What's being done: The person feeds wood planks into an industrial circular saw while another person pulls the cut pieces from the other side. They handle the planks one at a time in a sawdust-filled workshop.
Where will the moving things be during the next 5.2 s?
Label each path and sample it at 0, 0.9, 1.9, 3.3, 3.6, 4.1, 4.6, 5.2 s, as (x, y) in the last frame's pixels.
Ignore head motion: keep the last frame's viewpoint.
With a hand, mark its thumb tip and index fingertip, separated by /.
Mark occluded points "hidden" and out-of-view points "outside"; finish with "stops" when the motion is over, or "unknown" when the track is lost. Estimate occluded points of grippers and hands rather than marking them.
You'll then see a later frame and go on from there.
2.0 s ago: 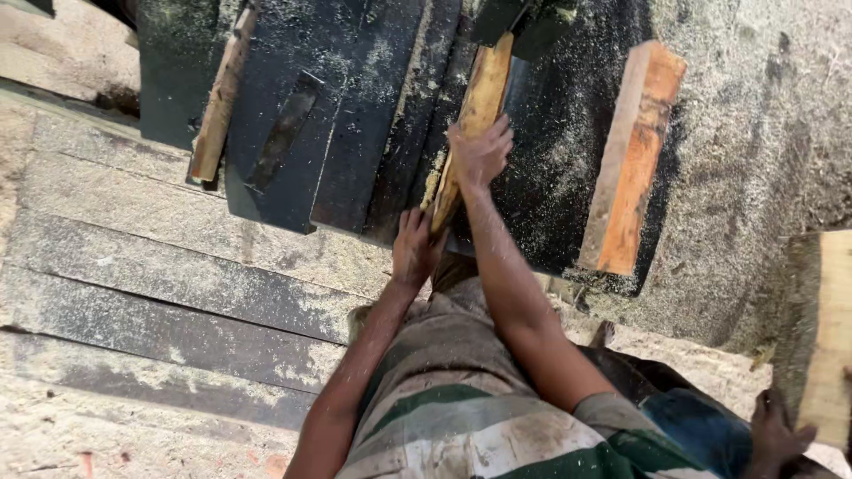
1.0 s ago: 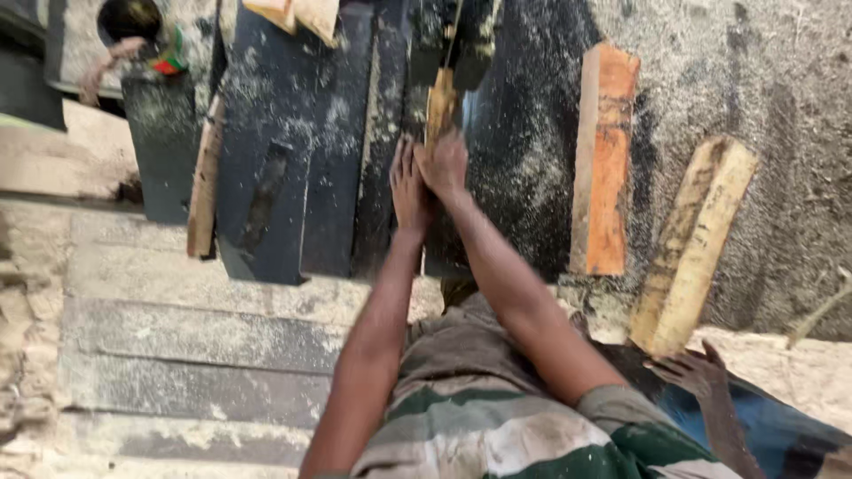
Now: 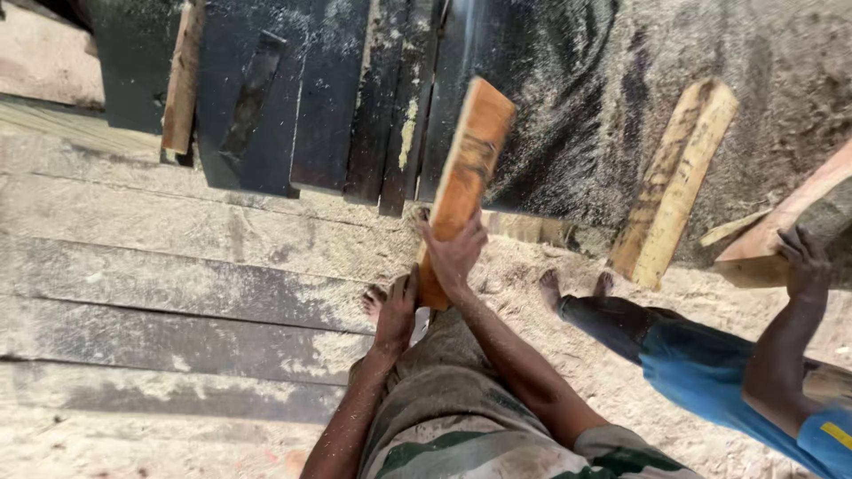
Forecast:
straight orange plank: (465, 186) (443, 16) outside outside outside outside (614, 42) (427, 168)
thick pale yellow plank with bark edge: (675, 184) (675, 184) (674, 187) (442, 91) (441, 90) (452, 23) (635, 44) (635, 44)
left hand: (416, 298)/(417, 263) (423, 149)/(417, 111) (437, 291)/(441, 275) (423, 169)/(438, 192) (422, 159)/(429, 173) (443, 28)/(450, 47) (489, 240)/(479, 223) (398, 289)/(412, 257)
right hand: (416, 216)/(483, 197) (463, 76)/(468, 66) (618, 215)/(697, 216) (397, 99)/(481, 73) (449, 110)/(473, 96) outside (558, 81)/(614, 66) (394, 182)/(455, 156)

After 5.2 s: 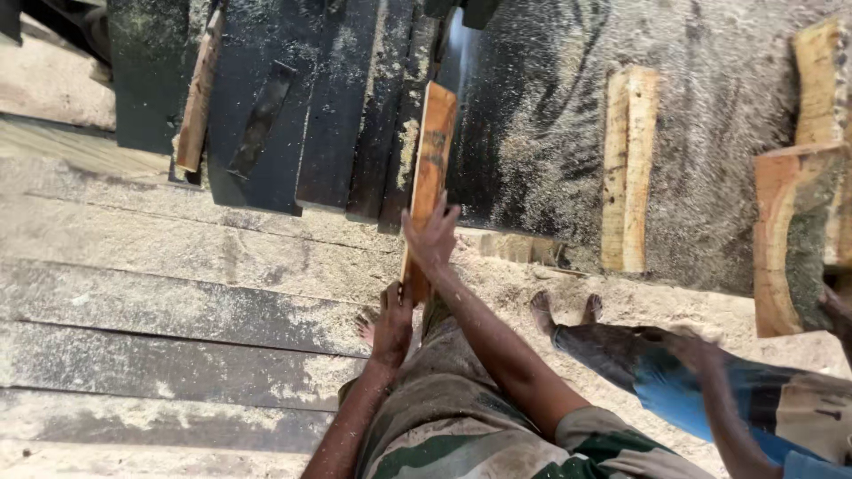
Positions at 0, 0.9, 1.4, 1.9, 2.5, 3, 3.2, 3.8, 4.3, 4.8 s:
straight orange plank: (429, 186) (438, 74) (444, 64) (444, 64) (444, 64) (444, 64) (444, 64) (444, 64) (505, 191) (426, 136)
thick pale yellow plank with bark edge: (615, 77) (615, 77) (615, 77) (511, 189) (426, 180) (438, 103) (436, 105) (447, 59) hidden hidden
left hand: (397, 306)/(411, 274) (420, 165)/(421, 133) (435, 105)/(438, 85) (489, 290)/(445, 239) (390, 266)/(432, 267) (427, 205)/(416, 169) (424, 209)/(416, 171) (445, 77)/(443, 45) (493, 292)/(462, 257) (433, 227)/(421, 250)
right hand: (395, 201)/(453, 177) (426, 104)/(449, 86) (570, 113)/(646, 108) (485, 215)/(505, 227) (385, 199)/(452, 165) (409, 112)/(477, 75) (438, 133)/(461, 111) (507, 65)/(559, 46) (464, 213)/(510, 220) (401, 145)/(443, 121)

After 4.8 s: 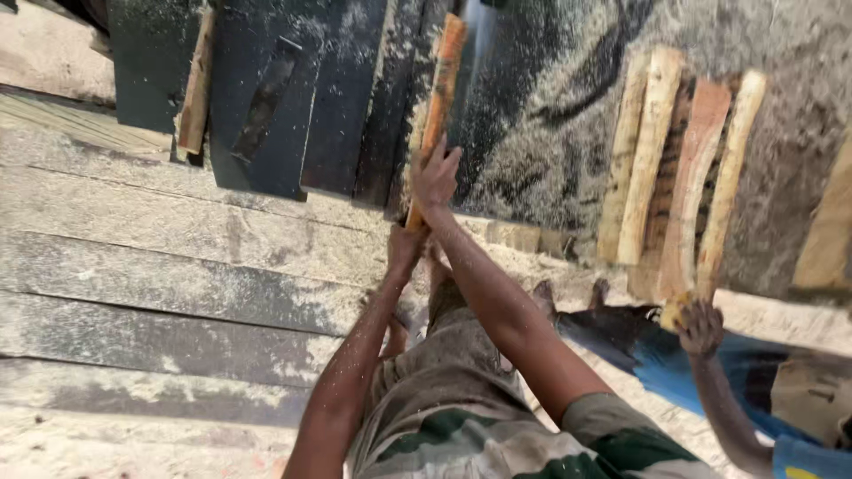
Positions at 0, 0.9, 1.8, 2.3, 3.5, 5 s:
straight orange plank: (435, 120) (446, 53) hidden hidden hidden hidden
thick pale yellow plank with bark edge: hidden (629, 98) (431, 175) (444, 82) (463, 30) hidden
slim pale yellow plank: (640, 156) (640, 156) (640, 156) (640, 156) (567, 178) (464, 42)
left hand: (439, 215)/(426, 238) (468, 78)/(431, 32) (432, 261)/(417, 274) (450, 182)/(418, 143) (498, 282)/(496, 243) (452, 53)/(461, 39)
right hand: (410, 129)/(455, 106) (578, 137)/(650, 112) (403, 185)/(458, 156) (416, 89)/(468, 66) (534, 200)/(568, 199) (496, 29)/(512, 18)

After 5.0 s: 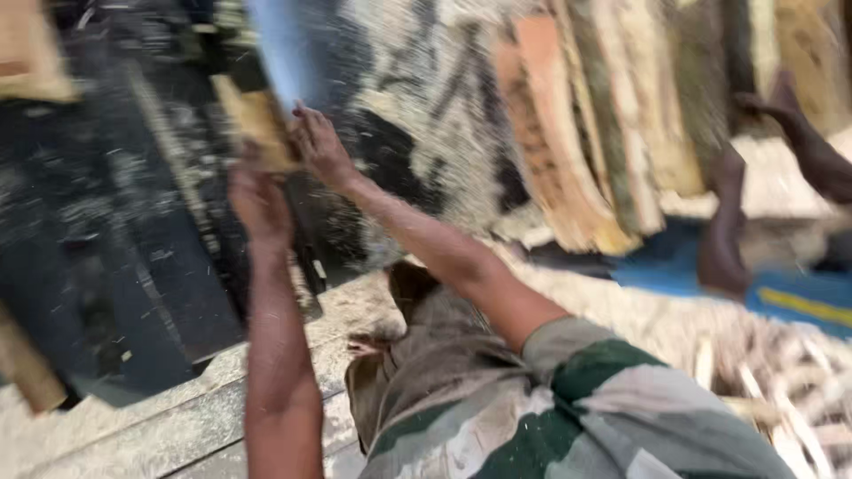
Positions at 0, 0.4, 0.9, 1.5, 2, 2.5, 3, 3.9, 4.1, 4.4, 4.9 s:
slim pale yellow plank: (257, 122) (453, 86) (453, 86) (453, 86) (453, 86) (453, 86) (453, 86) (453, 86) (453, 86) (453, 86) (497, 16)
curved reddish slab with bark: (549, 133) (548, 130) (429, 217) (336, 244) (446, 248) (432, 237) (348, 241) (295, 182) (297, 180) (277, 148) (256, 95)
left hand: (247, 152)/(251, 124) (296, 206)/(265, 186) (415, 342)/(411, 310) (384, 379)/(370, 365) (368, 207)/(320, 177) (435, 272)/(394, 233) (400, 371)/(360, 333) (339, 282)/(300, 259) (347, 294)/(311, 268) (287, 222)/(261, 191) (239, 170)/(216, 155)
right hand: (271, 113)/(283, 85) (523, 163)/(588, 104) (395, 261)/(461, 213) (332, 303)/(367, 234) (475, 266)/(424, 266) (475, 245)/(434, 244) (325, 295)/(374, 227) (245, 207)/(279, 134) (330, 222)/(333, 188) (285, 129)/(290, 108) (427, 38)/(470, 27)

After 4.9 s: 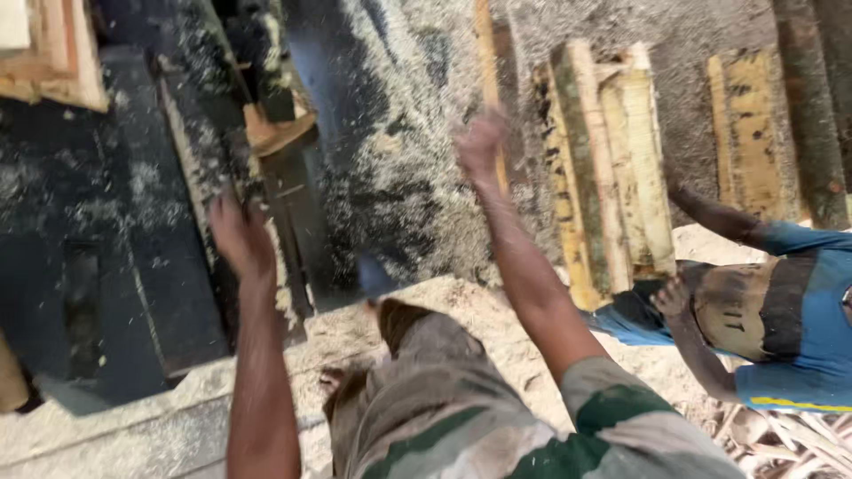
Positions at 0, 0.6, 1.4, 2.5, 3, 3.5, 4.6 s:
slim pale yellow plank: (495, 93) (384, 263) (285, 217) (271, 165) hidden hidden (399, 121)
curved reddish slab with bark: (277, 130) (277, 130) (277, 130) (463, 134) (341, 298) (276, 247) (227, 168)
left hand: (249, 194)/(231, 178) (387, 362)/(369, 355) (333, 311)/(335, 327) (315, 247)/(290, 216) (344, 420)/(318, 394) (331, 337)/(294, 321) (266, 174)/(261, 171)
right hand: (434, 102)/(471, 96) (384, 324)/(400, 290) (235, 209)/(294, 162) (434, 163)/(476, 124) (295, 341)/(364, 287) (233, 266)/(305, 203) (264, 103)/(255, 101)

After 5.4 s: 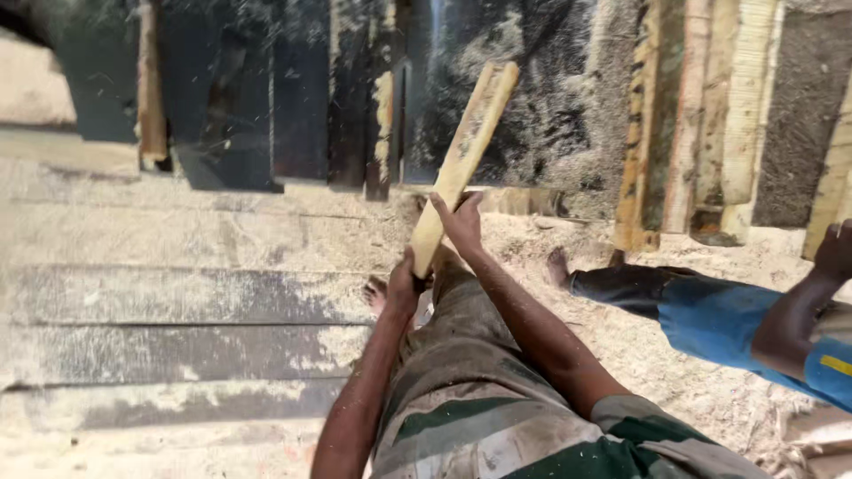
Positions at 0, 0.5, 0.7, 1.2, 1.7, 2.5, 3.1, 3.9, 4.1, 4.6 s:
slim pale yellow plank: (465, 166) (400, 91) (399, 80) (403, 26) outside hidden hidden hidden hidden hidden
curved reddish slab with bark: outside outside outside outside outside (424, 131) (399, 18) outside outside outside
left hand: (409, 237)/(434, 250) (384, 196)/(406, 198) (384, 206)/(401, 214) (416, 147)/(382, 112) (429, 62)/(380, 9) (406, 264)/(392, 236) (403, 162)/(396, 129) (400, 65)/(398, 39) (408, 28)/outside (417, 226)/(418, 217)
right hand: (427, 184)/(463, 181) (374, 92)/(412, 74) (376, 80)/(408, 72) (378, 80)/(404, 70) (515, 16)/outside (386, 170)/(431, 142) (367, 33)/(427, 3) outside outside outside

